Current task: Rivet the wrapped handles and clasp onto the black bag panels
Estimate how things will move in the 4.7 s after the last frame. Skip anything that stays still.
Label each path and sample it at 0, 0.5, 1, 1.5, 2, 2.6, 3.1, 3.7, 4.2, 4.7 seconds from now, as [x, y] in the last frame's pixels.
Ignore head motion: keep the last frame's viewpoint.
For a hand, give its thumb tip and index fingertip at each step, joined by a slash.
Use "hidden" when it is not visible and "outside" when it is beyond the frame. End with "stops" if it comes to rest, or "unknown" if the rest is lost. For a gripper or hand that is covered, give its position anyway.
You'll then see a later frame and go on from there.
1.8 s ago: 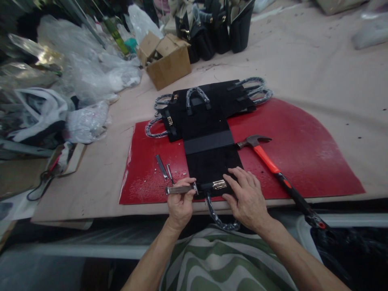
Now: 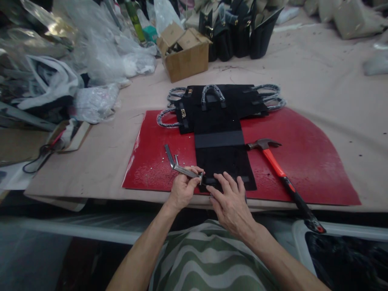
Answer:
steel punch tool: [188, 172] [190, 176] [187, 173] [186, 175] [182, 176] [186, 181] [193, 179] [191, 176] [192, 172] [197, 173]
right hand: [215, 198]/[207, 188] [214, 197]/[206, 187] [216, 196]/[206, 187] [214, 172]/[213, 169] [206, 174]/[211, 168] [207, 173]/[210, 167] [210, 171]/[210, 167] [219, 197]/[209, 190] [217, 195]/[206, 187] [217, 197]/[206, 187]

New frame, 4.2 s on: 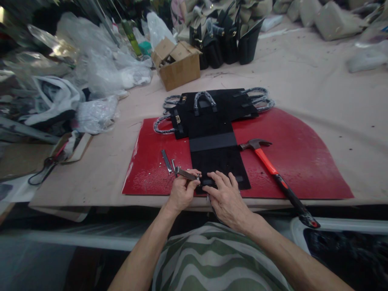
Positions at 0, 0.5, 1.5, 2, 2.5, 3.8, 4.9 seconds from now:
claw hammer with orange and black handle: [273, 172] [273, 172] [272, 172] [294, 165] outside [277, 178] [277, 178]
steel punch tool: [187, 175] [191, 175] [199, 179] [203, 178] [205, 177] [195, 182] [200, 176]
left hand: [197, 179]/[199, 177] [200, 180]/[201, 178] [203, 183]/[206, 179] [204, 183]/[206, 181] [205, 184]/[207, 182] [201, 184]/[202, 181] [213, 179]/[213, 176]
right hand: [213, 195]/[202, 189] [213, 198]/[202, 188] [279, 184]/[282, 185] [286, 178]/[282, 189] [324, 220]/[307, 218] [245, 182]/[247, 178] [231, 177]/[232, 176]

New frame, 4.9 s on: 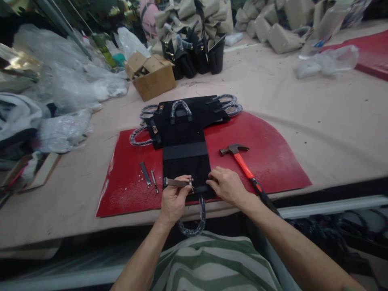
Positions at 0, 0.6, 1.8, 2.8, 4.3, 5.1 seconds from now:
steel punch tool: [177, 184] [177, 185] [186, 183] [191, 183] [193, 176] [199, 183]
left hand: [189, 185]/[190, 182] [188, 186]/[190, 183] [199, 186]/[199, 183] [202, 187]/[203, 184] [200, 184]/[203, 182] [204, 188]/[206, 183]
right hand: [209, 180]/[210, 179] [205, 180]/[210, 178] [207, 179]/[209, 176] [224, 183]/[220, 182] [215, 208]/[207, 191] [215, 212]/[206, 196]

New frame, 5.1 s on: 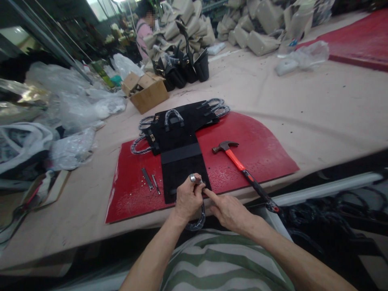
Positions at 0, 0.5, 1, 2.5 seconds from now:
claw hammer with orange and black handle: [242, 168] [241, 169] [252, 150] [231, 161]
right hand: [213, 206]/[203, 192] [244, 175]/[244, 172] [242, 163]/[246, 175] [220, 176]/[217, 165]

